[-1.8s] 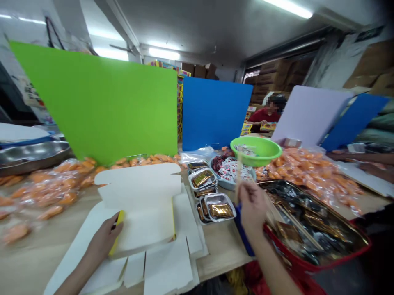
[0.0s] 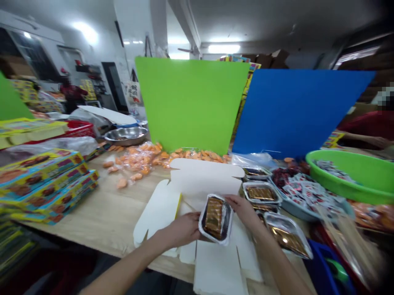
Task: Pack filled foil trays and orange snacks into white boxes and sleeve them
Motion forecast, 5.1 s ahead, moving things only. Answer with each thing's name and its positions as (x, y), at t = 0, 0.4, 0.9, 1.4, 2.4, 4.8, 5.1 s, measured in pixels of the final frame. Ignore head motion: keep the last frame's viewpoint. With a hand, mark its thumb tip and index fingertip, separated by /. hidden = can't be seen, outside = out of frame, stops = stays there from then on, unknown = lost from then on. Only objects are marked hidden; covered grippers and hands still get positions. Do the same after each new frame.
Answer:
colorful printed box with white interior: (203, 209) (205, 213) (207, 213) (209, 214) (200, 218) (170, 206) (182, 208)
foil tray with gold packet: (216, 218) (208, 219) (187, 209) stops
wrapped orange snack: (122, 184) (122, 184) (122, 178) (146, 198) (187, 227) (160, 224) (168, 222)
wrapped orange snack: (137, 176) (137, 176) (135, 175) (151, 178) (158, 217) (162, 204) (169, 202)
small wrapped orange snack: hidden hidden hidden hidden hidden (225, 168) (200, 204)
left hand: (205, 231)/(212, 232) (187, 220)/(187, 222) (133, 178)/(132, 178) (146, 187)/(152, 189) (165, 202)/(163, 193) (158, 212)/(159, 203) (167, 207)/(167, 198)
right hand: (227, 198)/(223, 199) (221, 208)/(228, 201) unknown

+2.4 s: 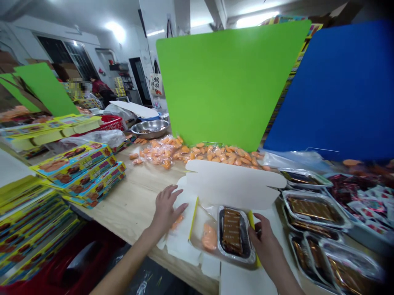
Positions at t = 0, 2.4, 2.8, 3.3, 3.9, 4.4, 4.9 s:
colorful printed box with white interior: (225, 227) (190, 208) (204, 215) (205, 215) (202, 222) (203, 230) (208, 238)
wrapped orange snack: (209, 237) (180, 226) (189, 226) (189, 226) (189, 226) hidden hidden
wrapped orange snack: (177, 220) (182, 205) (190, 205) (188, 208) (188, 208) hidden hidden
small wrapped orange snack: hidden (256, 169) (226, 213) (213, 215) (213, 215) hidden hidden
left hand: (185, 204)/(183, 193) (177, 213)/(178, 203) (187, 210)/(187, 199) (171, 178)/(171, 170) (180, 210)/(187, 195) (175, 241)/(186, 212) unknown
right hand: (250, 226)/(253, 216) (262, 168)/(264, 162) (239, 232)/(227, 217) (239, 188)/(246, 183) (234, 213)/(230, 203) (232, 250)/(230, 217) (246, 266)/(237, 234)

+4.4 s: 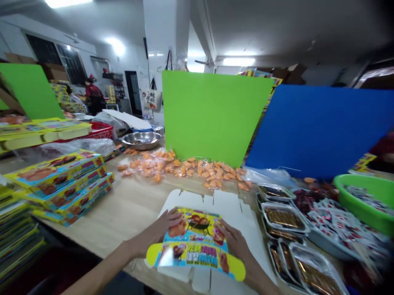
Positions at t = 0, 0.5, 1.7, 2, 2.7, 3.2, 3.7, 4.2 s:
colorful printed box with white interior: (196, 240) (200, 247) (203, 226) (204, 228) (204, 227) (203, 226) (204, 229) (225, 239)
right hand: (221, 258)/(219, 227) (234, 271)/(226, 242) (237, 225)/(230, 212) (231, 232)/(229, 215) (230, 230)/(229, 215) (227, 220)/(230, 220) (227, 228)/(222, 216) (246, 245)/(237, 230)

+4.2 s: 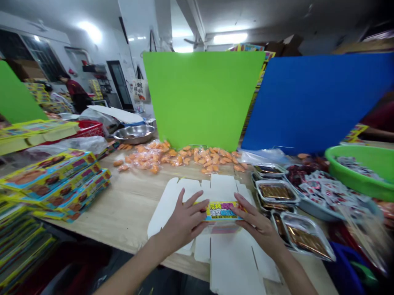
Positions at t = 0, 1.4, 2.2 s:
left hand: (206, 223)/(209, 220) (210, 221)/(220, 212) (220, 218)/(224, 212)
right hand: (241, 220)/(232, 208) outside outside/(332, 293)

